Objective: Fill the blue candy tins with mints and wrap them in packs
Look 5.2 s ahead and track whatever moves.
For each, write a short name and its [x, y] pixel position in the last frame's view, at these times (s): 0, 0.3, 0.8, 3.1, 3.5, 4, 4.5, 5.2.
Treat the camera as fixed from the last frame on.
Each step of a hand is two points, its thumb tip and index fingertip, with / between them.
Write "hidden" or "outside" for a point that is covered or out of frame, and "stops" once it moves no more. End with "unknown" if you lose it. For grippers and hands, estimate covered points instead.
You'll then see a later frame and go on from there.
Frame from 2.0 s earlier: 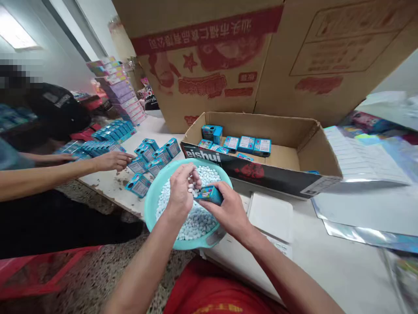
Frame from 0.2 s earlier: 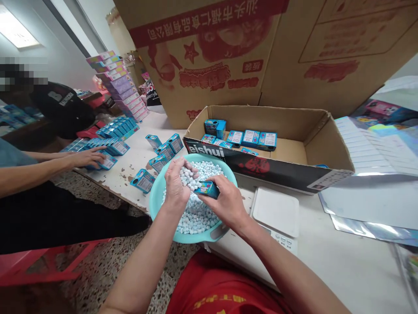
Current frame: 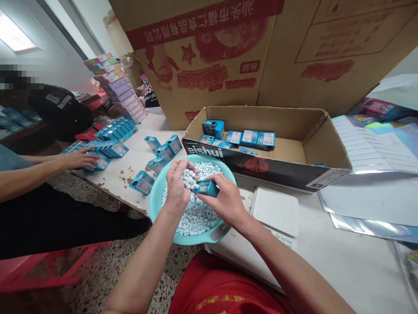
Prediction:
blue candy tin: [206, 188] [208, 186] [211, 186] [290, 202] stops
blue candy tin: hidden hidden hidden [292, 155] [313, 121] [374, 277] [371, 282] [369, 277]
left hand: [188, 158]/[186, 163] [191, 156]/[190, 163] [204, 157]/[200, 165] [199, 217]/[202, 207] [207, 215]/[202, 203] [204, 210]/[204, 209] [181, 180]/[185, 186] [285, 149]/[280, 170]
right hand: [199, 194]/[203, 184] [201, 194]/[206, 183] [205, 193]/[206, 183] [293, 165]/[281, 153] [310, 127]/[317, 114] [359, 267]/[395, 279] [353, 269]/[381, 285] [359, 271]/[376, 276]

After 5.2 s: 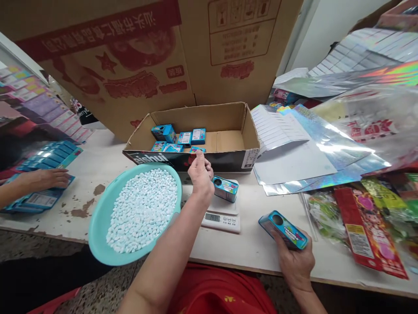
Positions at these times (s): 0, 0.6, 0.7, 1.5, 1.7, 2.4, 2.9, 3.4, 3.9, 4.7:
left hand: [198, 147]/[205, 165] [205, 148]/[211, 164] [206, 147]/[212, 164] [160, 206]/[159, 202] [155, 212]/[155, 212] [134, 190]/[134, 189] [200, 181]/[198, 184] [212, 180]/[217, 182] [215, 181]/[222, 181] [183, 173]/[182, 171]

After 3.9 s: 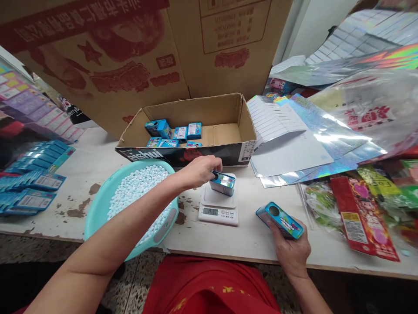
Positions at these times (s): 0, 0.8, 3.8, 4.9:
blue candy tin: [280, 221] [280, 221] [143, 187] [132, 191]
left hand: [211, 176]/[218, 175] [178, 169]/[177, 167] unknown
right hand: [270, 220]/[283, 218] [269, 220]/[286, 218] [136, 196]/[143, 182] [122, 200]/[132, 186]

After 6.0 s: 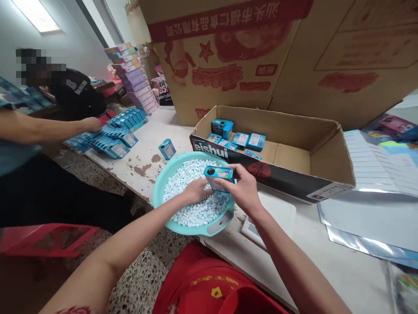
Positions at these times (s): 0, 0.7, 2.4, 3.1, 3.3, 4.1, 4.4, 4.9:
blue candy tin: [219, 176] [210, 185] [217, 184] [230, 184] [228, 186] [209, 186] [210, 185] [215, 189]
left hand: [213, 188]/[215, 183] [198, 152]/[197, 159] [216, 153]/[217, 158] [217, 183]/[215, 184] [218, 192]/[217, 191] [199, 152]/[197, 160] [199, 149]/[199, 161] [187, 142]/[189, 163]
right hand: [216, 177]/[223, 169] [203, 191]/[210, 181] [210, 186]/[220, 179] [224, 185]/[237, 176] [222, 186]/[235, 178] [203, 190]/[211, 181] [204, 189]/[212, 180] [209, 190]/[219, 180]

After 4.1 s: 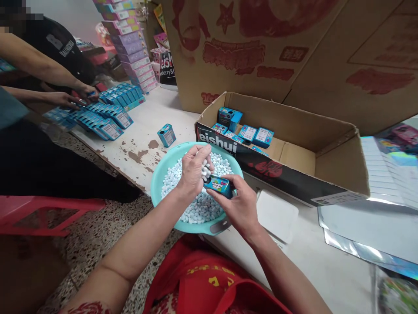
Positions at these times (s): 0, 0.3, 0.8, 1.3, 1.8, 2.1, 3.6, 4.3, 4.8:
blue candy tin: [217, 185] [218, 184] [224, 189] [232, 186] [286, 209] [286, 207] [286, 207] [223, 185] [227, 185]
left hand: [211, 145]/[207, 155] [212, 142]/[209, 156] [200, 133]/[199, 158] [200, 147]/[200, 165] [207, 193]/[203, 182] [208, 193]/[203, 182] unknown
right hand: [210, 188]/[219, 179] [211, 188]/[220, 178] [218, 190]/[229, 179] [230, 192]/[239, 180] [287, 213]/[299, 206] [307, 164]/[320, 153] [303, 230]/[334, 220] [227, 187]/[223, 183] [231, 187]/[225, 183]

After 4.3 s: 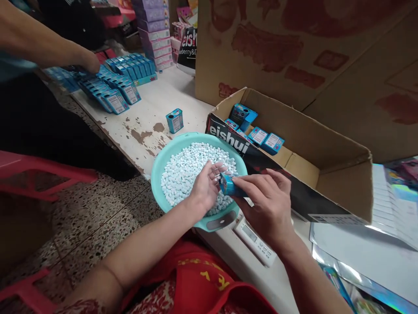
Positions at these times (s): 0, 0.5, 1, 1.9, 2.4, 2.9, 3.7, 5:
blue candy tin: [233, 185] [237, 185] [252, 190] [284, 224] [284, 223] [284, 224] hidden [161, 132]
blue candy tin: [336, 283] [336, 283] [336, 283] [336, 283] [336, 283] [336, 283] [336, 283] [319, 278]
left hand: [210, 162]/[222, 165] [213, 169]/[221, 171] [220, 171]/[226, 175] [206, 173]/[209, 172] [205, 171]/[210, 175] [219, 180]/[219, 179] unknown
right hand: [236, 188]/[233, 184] [240, 189]/[236, 184] [256, 197]/[263, 187] [305, 244]/[314, 238] [313, 251]/[309, 241] [289, 236]/[303, 232] [378, 292]/outside [315, 276]/[327, 258]

